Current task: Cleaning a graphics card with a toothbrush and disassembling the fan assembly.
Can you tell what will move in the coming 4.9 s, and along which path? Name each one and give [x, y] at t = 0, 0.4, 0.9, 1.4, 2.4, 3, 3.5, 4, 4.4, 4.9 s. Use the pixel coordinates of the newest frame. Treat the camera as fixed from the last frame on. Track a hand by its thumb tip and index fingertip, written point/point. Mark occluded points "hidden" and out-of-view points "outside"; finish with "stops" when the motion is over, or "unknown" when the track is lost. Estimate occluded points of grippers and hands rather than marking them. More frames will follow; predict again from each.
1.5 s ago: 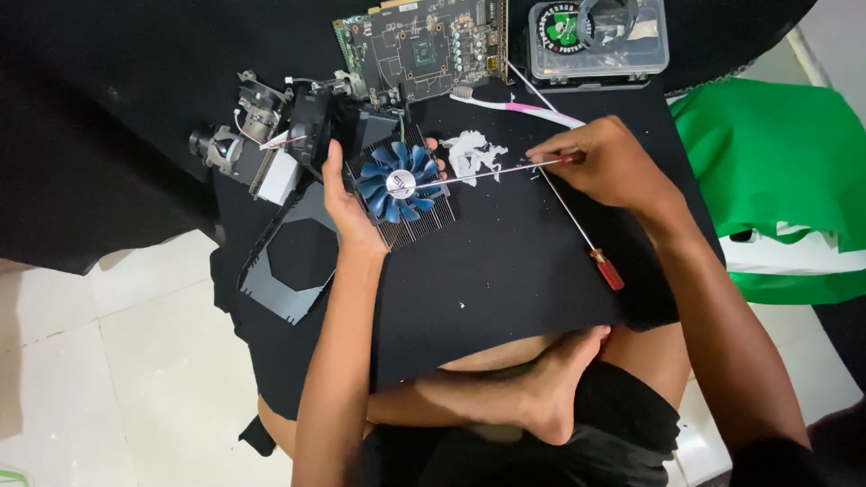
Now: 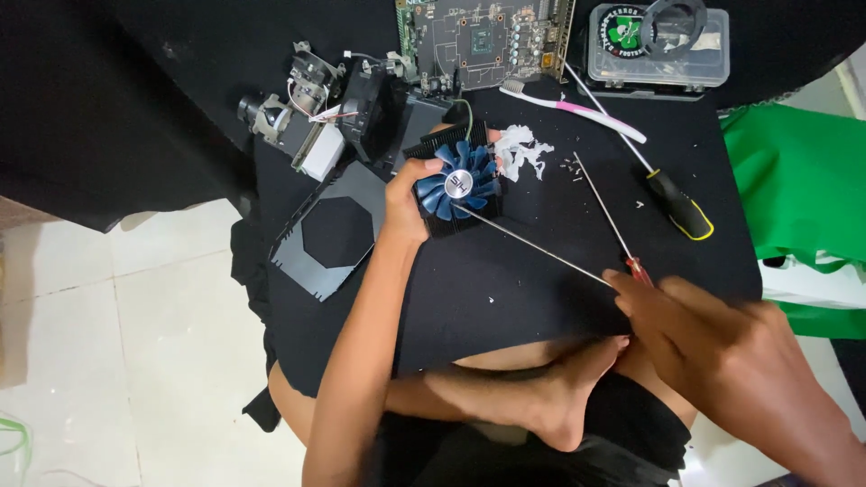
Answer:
long red-handled screwdriver: [568, 265] [568, 268] [569, 266] [578, 235] [570, 246] [574, 243] [576, 248] [547, 258] [575, 245] [572, 238]
left hand: [439, 165]/[472, 126] [440, 165]/[467, 131] [441, 161]/[462, 133] [448, 164]/[462, 133] [441, 156]/[452, 129] [434, 154]/[455, 128] [432, 154]/[471, 126] [434, 158]/[458, 137] [430, 154]/[451, 135] [429, 154]/[458, 131]
right hand: [627, 330]/[616, 287] [611, 351]/[610, 289] [617, 324]/[604, 271] [647, 269]/[661, 293] [646, 270]/[633, 277] [617, 271]/[639, 279] [613, 267]/[649, 282] [594, 289]/[580, 302] [616, 320]/[652, 311] [641, 256]/[624, 246]

